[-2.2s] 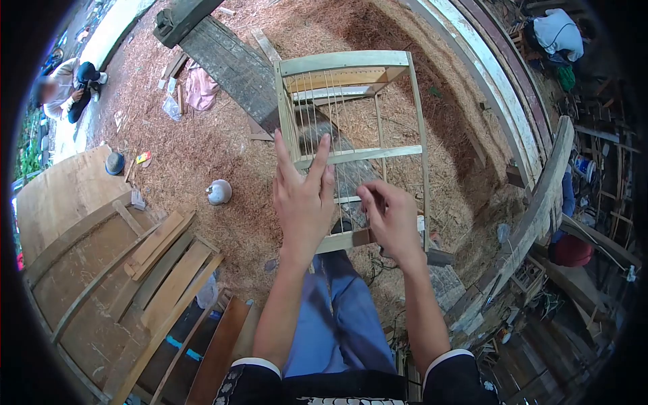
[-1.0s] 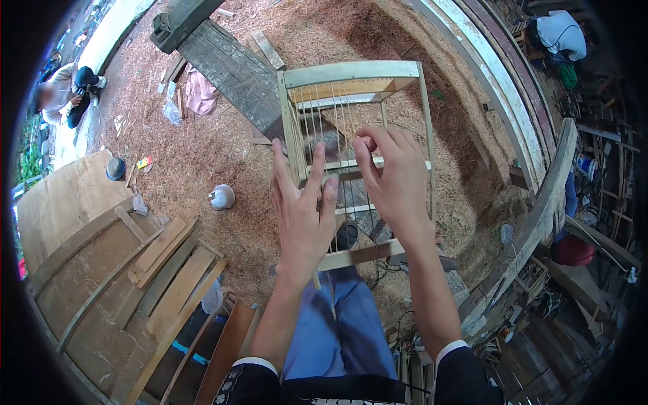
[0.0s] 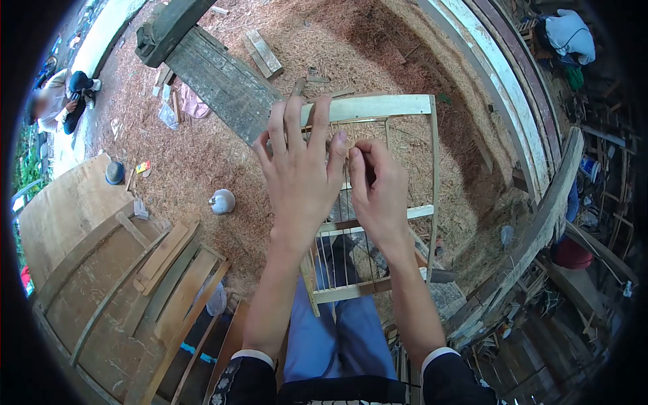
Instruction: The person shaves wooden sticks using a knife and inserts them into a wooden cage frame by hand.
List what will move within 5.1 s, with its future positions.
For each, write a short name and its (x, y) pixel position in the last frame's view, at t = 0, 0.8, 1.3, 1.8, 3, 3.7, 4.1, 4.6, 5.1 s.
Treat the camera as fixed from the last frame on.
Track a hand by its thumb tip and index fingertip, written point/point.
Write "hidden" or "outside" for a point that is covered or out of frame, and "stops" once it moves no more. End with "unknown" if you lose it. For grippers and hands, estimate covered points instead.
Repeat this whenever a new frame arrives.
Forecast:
left hand: (340, 136)/(322, 100) (342, 142)/(322, 101) (339, 141)/(320, 103) (340, 140)/(320, 103) (340, 140)/(321, 103) (341, 135)/(323, 99) (338, 139)/(321, 105) (335, 138)/(320, 102) (331, 148)/(320, 101)
right hand: (355, 151)/(355, 151) (355, 146)/(356, 143) (353, 146)/(354, 145) (352, 148)/(354, 147) (353, 148)/(354, 145) (355, 137)/(355, 134) (349, 155)/(356, 161) (353, 164)/(360, 167) (351, 163)/(360, 166)

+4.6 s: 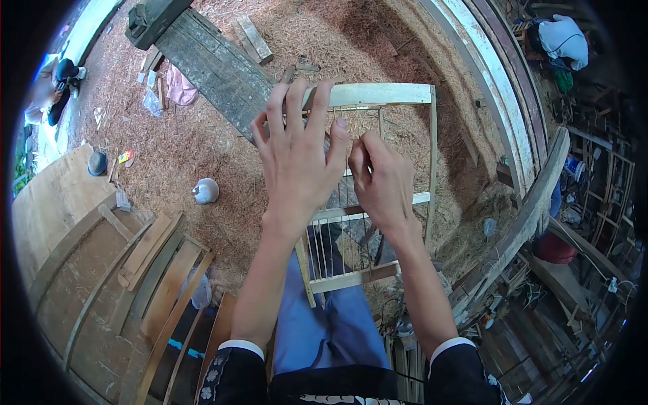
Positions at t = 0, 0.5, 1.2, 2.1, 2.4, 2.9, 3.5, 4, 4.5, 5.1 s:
wooden cage frame: (361, 194) (362, 187) (358, 191) (366, 215) (365, 215) (364, 214) (374, 212) (477, 264) (466, 308) (469, 314)
thin wooden stick: (355, 196) (354, 191) (361, 193) (364, 212) (362, 212) (363, 211) (378, 218) hidden hidden hidden
left hand: (339, 123)/(326, 86) (334, 133)/(325, 85) (336, 129)/(326, 84) (345, 264)/(316, 237) (346, 263)/(319, 237) (348, 263)/(321, 236) (325, 262)/(303, 231) (435, 316)/(428, 283) (428, 333)/(429, 327) (439, 319)/(452, 319)
right hand: (355, 150)/(362, 154) (352, 149)/(362, 152) (380, 178)/(387, 162) (371, 282)/(374, 276) (370, 279)/(374, 277) (370, 277)/(374, 276) (419, 263)/(442, 246) (486, 301)/(503, 294) (477, 325)/(481, 322) (481, 322)/(488, 317)

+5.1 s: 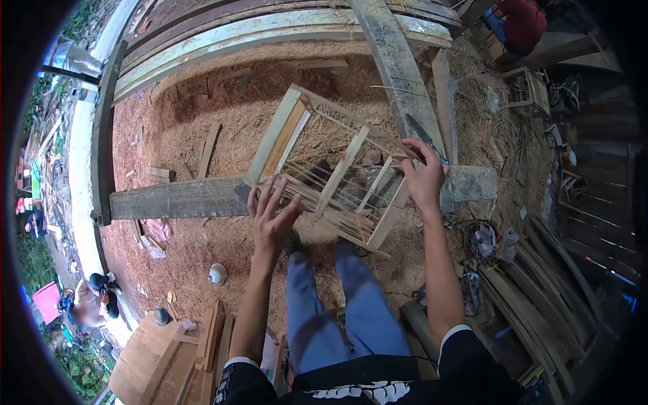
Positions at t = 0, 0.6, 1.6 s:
wooden cage frame: (337, 170) (349, 201) (343, 251)
left hand: (296, 210)/(299, 197) (314, 249)/(316, 247) (328, 299)/(331, 298)
right hand: (406, 158)/(405, 143) (417, 164)/(409, 151) (400, 205)/(390, 204)

